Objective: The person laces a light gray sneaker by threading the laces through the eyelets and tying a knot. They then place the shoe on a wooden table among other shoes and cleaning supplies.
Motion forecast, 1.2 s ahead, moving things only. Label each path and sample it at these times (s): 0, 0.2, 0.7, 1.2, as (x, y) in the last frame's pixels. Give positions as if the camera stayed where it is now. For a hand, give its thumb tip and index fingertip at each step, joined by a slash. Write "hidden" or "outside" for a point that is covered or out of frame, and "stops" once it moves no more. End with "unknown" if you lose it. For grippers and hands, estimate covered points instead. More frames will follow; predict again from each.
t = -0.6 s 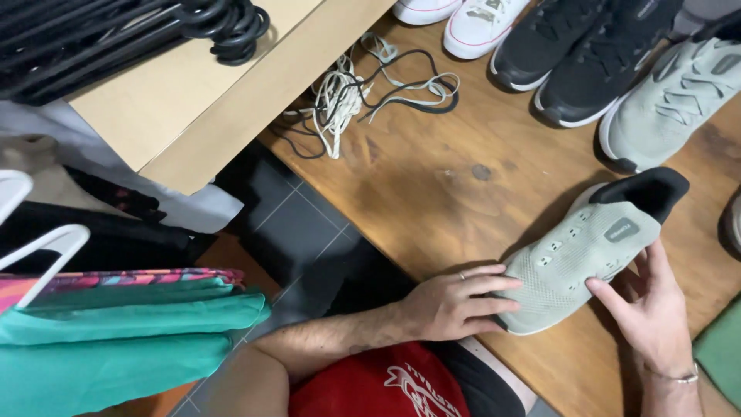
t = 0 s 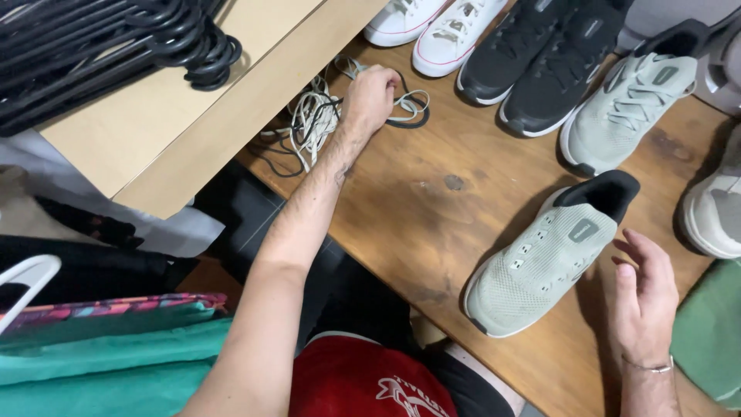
light gray shoelace: (403, 105) (408, 99) (382, 89) (363, 28)
left hand: (392, 91)/(399, 82) (407, 100)/(405, 93) (398, 94)/(402, 100) (407, 63)/(414, 51)
right hand: (625, 263)/(629, 234) (650, 264)/(650, 238) (537, 172)/(533, 183) (410, 73)/(406, 72)

